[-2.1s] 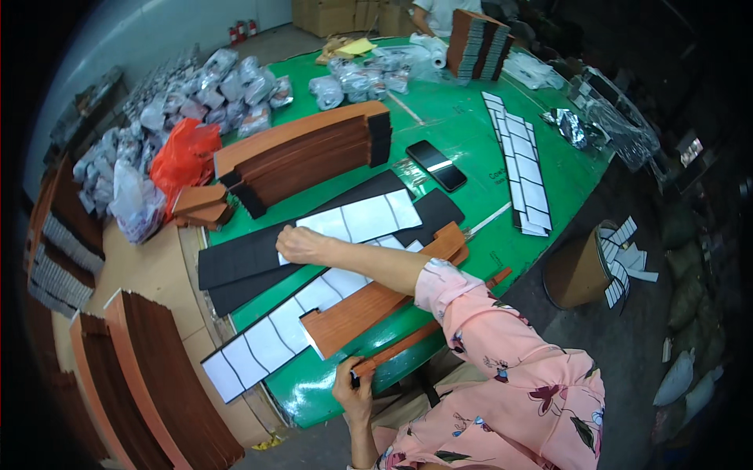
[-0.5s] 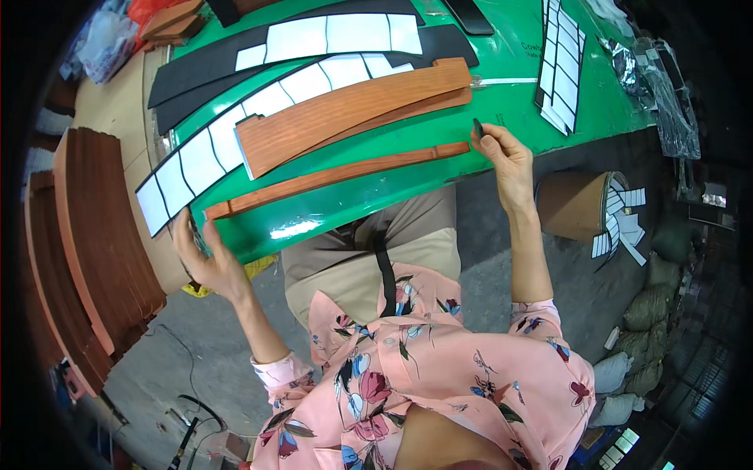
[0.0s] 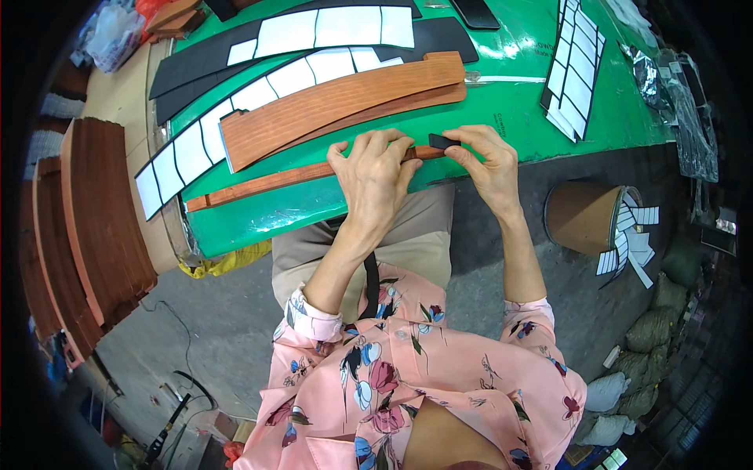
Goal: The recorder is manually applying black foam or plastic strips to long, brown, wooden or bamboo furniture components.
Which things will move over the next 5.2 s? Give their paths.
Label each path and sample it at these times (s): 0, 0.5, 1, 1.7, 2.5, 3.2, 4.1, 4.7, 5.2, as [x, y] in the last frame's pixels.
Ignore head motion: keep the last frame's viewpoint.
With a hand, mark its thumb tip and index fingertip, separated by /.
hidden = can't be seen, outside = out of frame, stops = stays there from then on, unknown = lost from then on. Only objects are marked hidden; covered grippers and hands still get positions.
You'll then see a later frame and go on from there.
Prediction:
curved brown wooden slat: [315, 172] [314, 171] [312, 171] [316, 172] [302, 180] [344, 170] [369, 161] stops
short white-backed foam sheet: [320, 29] [320, 29] [320, 29] [320, 29] [320, 29] [320, 29] [320, 29] [306, 43] [301, 58]
long white-backed foam sheet: [248, 100] [248, 100] [248, 100] [248, 100] [248, 100] [248, 100] [261, 106] [237, 122] [237, 122]
small black foam pad: [442, 141] [428, 152] [426, 152] [422, 152] [420, 156] [462, 146] [482, 133] [474, 125] [465, 117]
small black foam pad: hidden hidden hidden hidden hidden hidden hidden [386, 55] [332, 123]
left hand: [414, 163]/[409, 144] [414, 162]/[408, 148] [413, 162]/[407, 148] [415, 160]/[411, 146] [413, 171]/[426, 152] [252, 203]/[233, 189] [272, 191]/[249, 176] [286, 193]/[263, 178] [302, 210]/[280, 192]
right hand: [447, 151]/[448, 135] [439, 158]/[438, 143] [435, 157]/[435, 144] [435, 158]/[435, 140] [436, 169]/[430, 148] [405, 52]/[402, 49] [404, 58]/[405, 57] [388, 49]/[373, 57] [338, 131]/[330, 120]

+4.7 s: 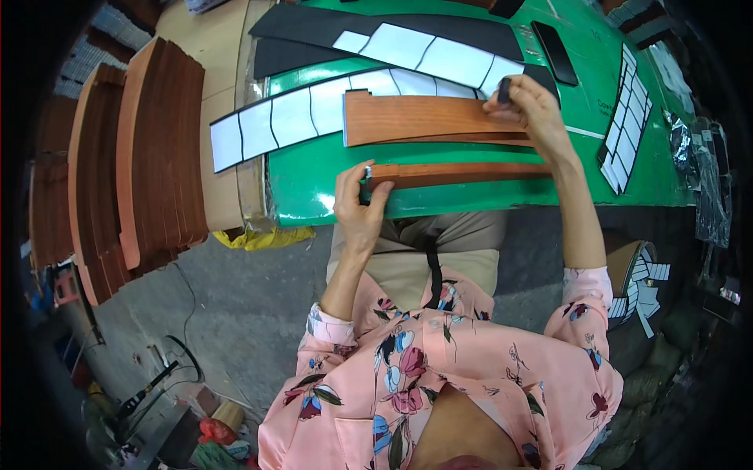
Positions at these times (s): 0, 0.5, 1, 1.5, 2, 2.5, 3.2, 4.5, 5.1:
curved brown wooden slat: [468, 173] [476, 176] [485, 173] [484, 173] [484, 173] [472, 180] [482, 172] [478, 113] [457, 123]
small black foam pad: [505, 90] [462, 134] [404, 194] [400, 196] [398, 194] [410, 193] [386, 192] hidden hidden
left hand: [386, 184]/[368, 164] [402, 203]/[386, 181] [402, 205]/[391, 186] [401, 205]/[391, 187] [402, 203]/[390, 184] [404, 203]/[403, 192] [388, 189]/[382, 186] [379, 78]/[369, 74] [339, 120]/[326, 106]
right hand: [509, 87]/[492, 88] [467, 143]/[460, 131] [413, 200]/[411, 184] [412, 201]/[408, 186] [409, 201]/[407, 185] [470, 185]/[466, 171] [558, 151]/[562, 146] [579, 130]/[574, 131] [553, 127]/[553, 120]

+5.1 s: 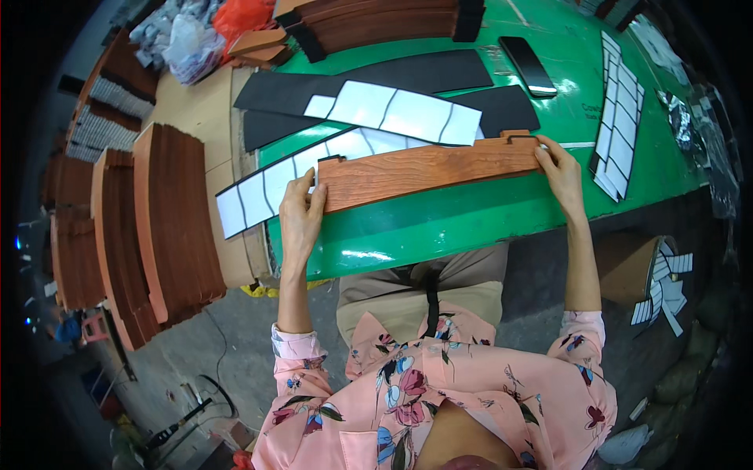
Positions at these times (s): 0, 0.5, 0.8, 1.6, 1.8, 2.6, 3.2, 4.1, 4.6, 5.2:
curved brown wooden slat: [433, 168] [430, 169] [426, 167] [436, 170] [444, 204] [437, 215] [428, 220] [431, 220] [430, 218] [407, 134]
bunch of curved wooden slats: [433, 182] [433, 182] [434, 183] [436, 185] [439, 190] [433, 197] [425, 205] [427, 201] [426, 200] [413, 163]
short white-backed foam sheet: [397, 112] [393, 113] [386, 67] [397, 78] stops
left hand: [322, 184]/[311, 171] [329, 194]/[314, 176] [330, 194]/[314, 178] [331, 193]/[319, 180] [336, 235]/[306, 194] [349, 235]/[310, 198] [334, 255]/[310, 213] [318, 215]/[317, 202] [301, 213]/[312, 221] [275, 184]/[268, 159]
right hand: [536, 150]/[537, 141] [474, 114]/[477, 99] [475, 39]/[472, 29] [528, 153]/[526, 142] [533, 184]/[545, 147] [529, 193]/[540, 150] [517, 205]/[525, 163] [519, 197]/[524, 157] [539, 157]/[532, 162] [554, 138]/[540, 124]

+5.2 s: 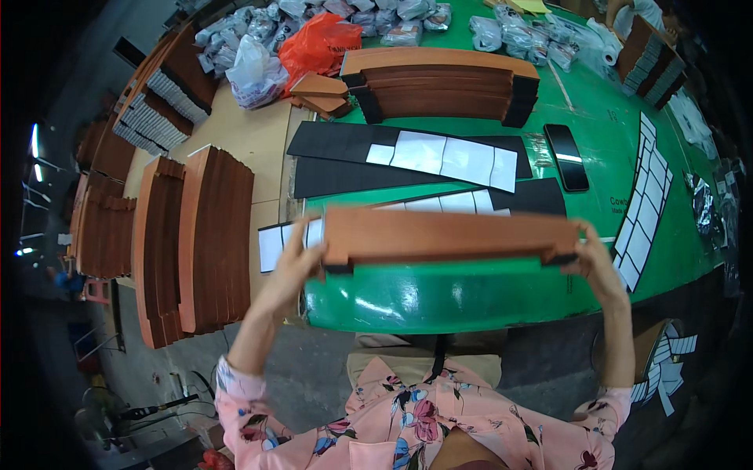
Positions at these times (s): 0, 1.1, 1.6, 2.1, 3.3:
curved brown wooden slat: [449, 233] [448, 41] stops
bunch of curved wooden slats: [449, 255] [449, 59] stops
left hand: [324, 244]/[320, 216] [347, 49]/[344, 54] [327, 50]/[346, 59] [315, 68]/[342, 76] [264, 300]/[259, 289]
right hand: [576, 242]/[567, 223] [553, 67]/[549, 70] [565, 58]/[548, 63] [562, 75]/[540, 92] [484, 261]/[478, 243]

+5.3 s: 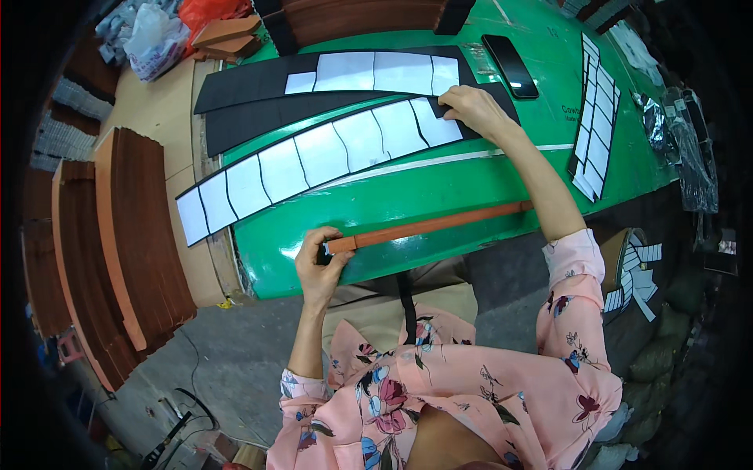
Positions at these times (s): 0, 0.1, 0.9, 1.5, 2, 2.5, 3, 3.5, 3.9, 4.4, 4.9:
curved brown wooden slat: [429, 224] [431, 223] [423, 222] [433, 227] [429, 229] [430, 228] [433, 227] [455, 219] [405, 221] stops
short white-backed foam sheet: [375, 72] [375, 72] [375, 72] [375, 72] [375, 72] [375, 72] [375, 72] [375, 72] [375, 72] [372, 75] [406, 79]
small black foam pad: hidden [437, 107] [425, 184] [352, 242] [349, 243] [348, 242] [350, 243] [352, 242] [307, 240] [311, 246] [317, 241]
left hand: [352, 252]/[330, 229] [353, 252]/[335, 233] [354, 242]/[341, 226] [354, 249]/[343, 233] [356, 249]/[343, 233] [355, 249]/[343, 234] [349, 248]/[335, 236] [340, 250]/[340, 242] [301, 249]/[299, 239] [306, 252]/[301, 243] [310, 248]/[304, 239]
right hand: [447, 115]/[444, 104] [449, 115]/[447, 112] [431, 184]/[417, 180] [361, 249]/[356, 233] [359, 249]/[353, 235] [359, 248]/[351, 235] [363, 252]/[353, 234] [380, 243]/[368, 231] [440, 140]/[438, 138] [414, 98]/[407, 93] [374, 80]/[371, 74]

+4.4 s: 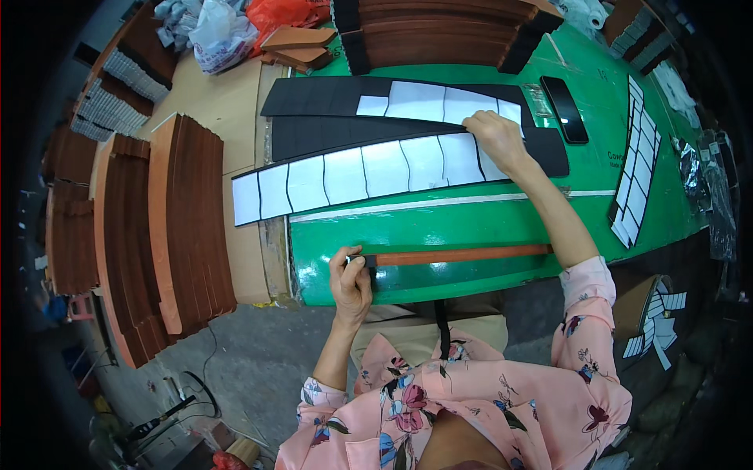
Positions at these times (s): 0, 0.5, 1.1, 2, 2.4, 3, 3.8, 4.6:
curved brown wooden slat: [456, 255] [458, 250] [446, 254] [438, 255] [453, 247] [430, 237] [413, 237] [417, 242]
short white-backed foam sheet: [444, 103] [477, 113] [480, 115] [485, 123] [476, 117] [481, 128] stops
small black foam pad: [369, 261] [375, 257] [388, 256] [387, 251] [381, 248] [319, 233] [306, 236] [304, 246]
small black foam pad: hidden hidden hidden hidden hidden [531, 172] [539, 220] [525, 238]
left hand: [363, 266]/[361, 256] [366, 262]/[365, 254] [381, 266]/[376, 254] [378, 257]/[374, 246] [374, 254]/[369, 245] [314, 241]/[304, 224] [490, 250]/[492, 235] [494, 248]/[492, 235]
right hand: [480, 132]/[475, 126] [445, 109]/[443, 103] [426, 106]/[420, 103] [425, 101]/[424, 99] [426, 91]/[424, 90] [532, 176]/[521, 171] [540, 227]/[533, 212] [530, 246]/[529, 230]

